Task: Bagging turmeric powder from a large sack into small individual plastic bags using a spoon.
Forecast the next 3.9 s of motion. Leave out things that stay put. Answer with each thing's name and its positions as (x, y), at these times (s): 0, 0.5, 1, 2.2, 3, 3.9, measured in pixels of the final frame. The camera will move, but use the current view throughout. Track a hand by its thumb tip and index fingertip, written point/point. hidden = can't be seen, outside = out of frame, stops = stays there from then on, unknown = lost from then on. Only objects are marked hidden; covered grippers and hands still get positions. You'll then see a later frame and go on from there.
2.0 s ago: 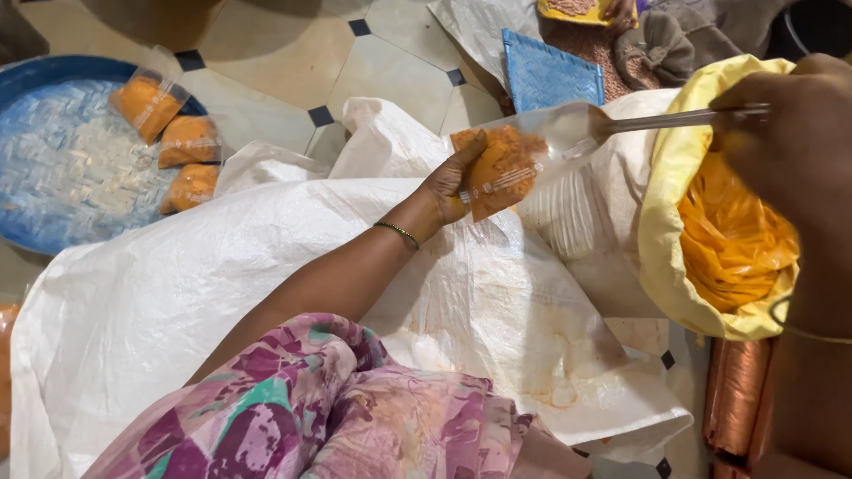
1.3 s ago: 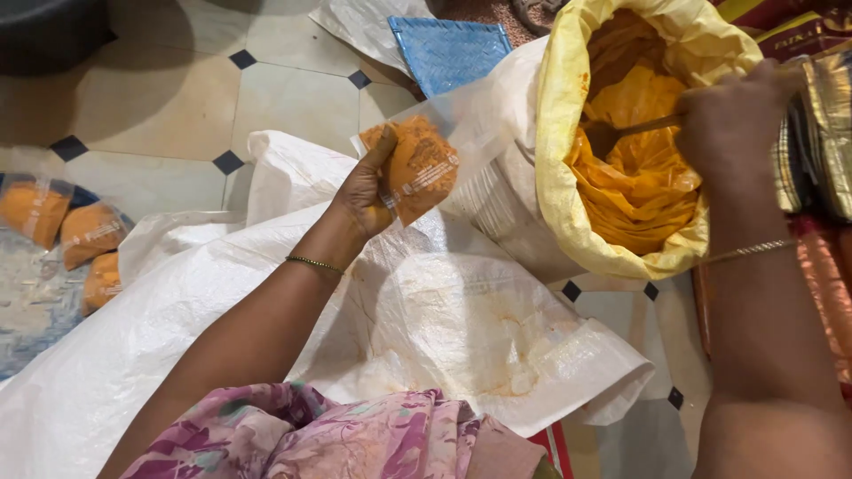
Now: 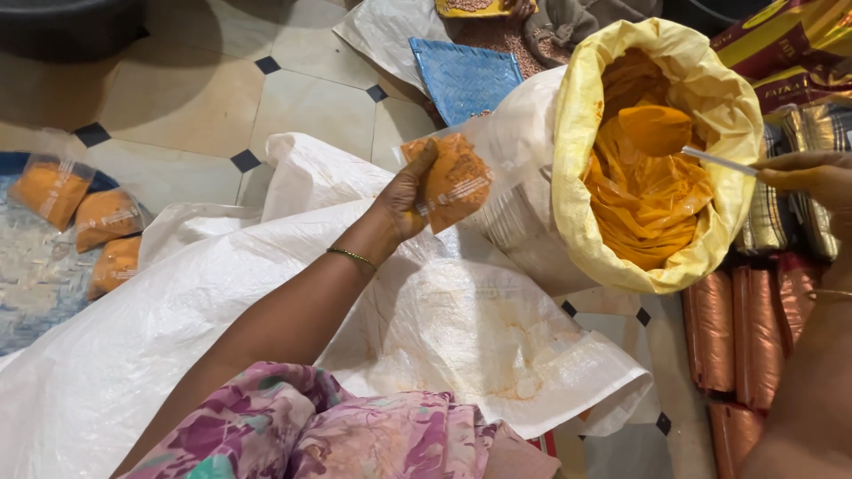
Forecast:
metal spoon: (706, 154) (619, 125) (543, 123) (698, 123) hidden hidden
small clear plastic bag of turmeric: (459, 173) (449, 176) (461, 170) (422, 165) (410, 163) (381, 189)
left hand: (431, 141)/(460, 148) (401, 141)/(454, 149) (408, 135)/(465, 138) (387, 141)/(428, 141) (375, 145)/(402, 140) (382, 168)/(374, 125)
right hand: (760, 171)/(756, 166) (691, 117)/(687, 119) (607, 104)/(609, 93) (783, 150)/(782, 153) unknown

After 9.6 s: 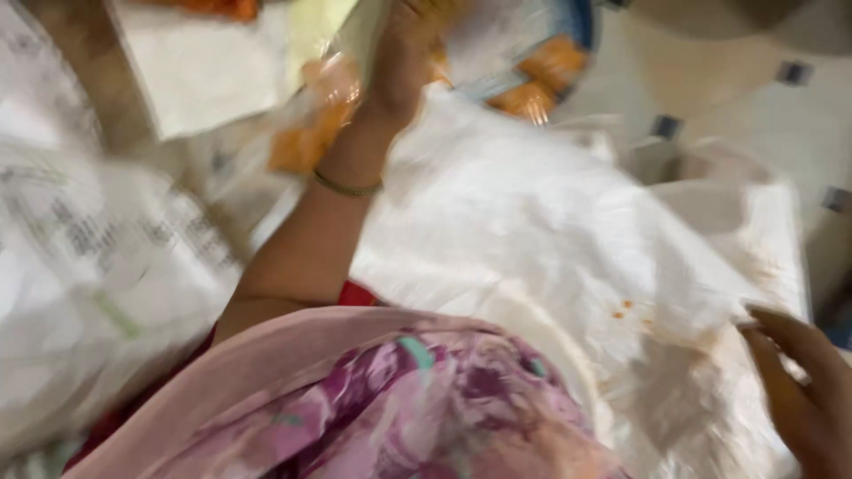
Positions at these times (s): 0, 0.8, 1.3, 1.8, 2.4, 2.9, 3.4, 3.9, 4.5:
small clear plastic bag of turmeric: (433, 60) (417, 73) stops
small clear plastic bag: (692, 266) (762, 324) (777, 309) (759, 277) (700, 234) (686, 330) (684, 371) (666, 375) (697, 401)
left hand: (459, 32)/(467, 32) (716, 262)/(714, 271) (784, 317)/(740, 298) (752, 292)/(698, 274) (702, 301)/(716, 287) (694, 388)/(719, 368) (589, 345)/(759, 331) (619, 338)/(752, 389) (641, 339)/(771, 354)
right hand: (791, 334)/(805, 292) outside/(849, 354) (728, 322)/(756, 304) (792, 341)/(795, 335) (698, 334)/(702, 309) (733, 313)/(690, 278) (752, 335)/(699, 277) (628, 322)/(633, 287) (765, 385)/(727, 319)

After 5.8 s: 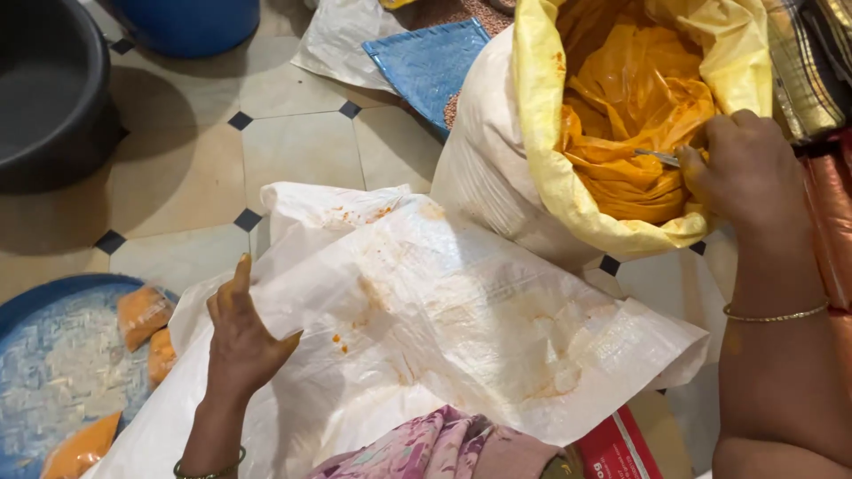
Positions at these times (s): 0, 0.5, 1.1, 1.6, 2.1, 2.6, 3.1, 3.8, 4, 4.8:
metal spoon: (660, 157) (593, 105) (614, 116) (622, 147) (626, 157) (653, 157) (697, 128) (697, 84) (633, 89) (465, 146)
small clear plastic bag: (296, 293) (298, 292) (281, 296) (276, 292) (308, 244) (377, 185) (495, 84) (533, 70) (542, 77) (437, 143)
left hand: (300, 335)/(245, 256) (299, 337)/(243, 253) (285, 339)/(221, 257) (284, 336)/(217, 254) (303, 293)/(245, 214) (358, 242)/(322, 139) (438, 149)/(436, 15) (467, 147)/(483, 11) (480, 161)/(487, 23) (377, 143)/(400, 139)
right hand: (671, 153)/(701, 144) (636, 117)/(633, 102) (665, 131)/(669, 123) (637, 151)/(626, 139) (628, 172)/(605, 160) (659, 159)/(650, 147) (750, 139)/(741, 134) (769, 88)/(739, 91) (704, 86)/(681, 86) (557, 135)/(542, 127)

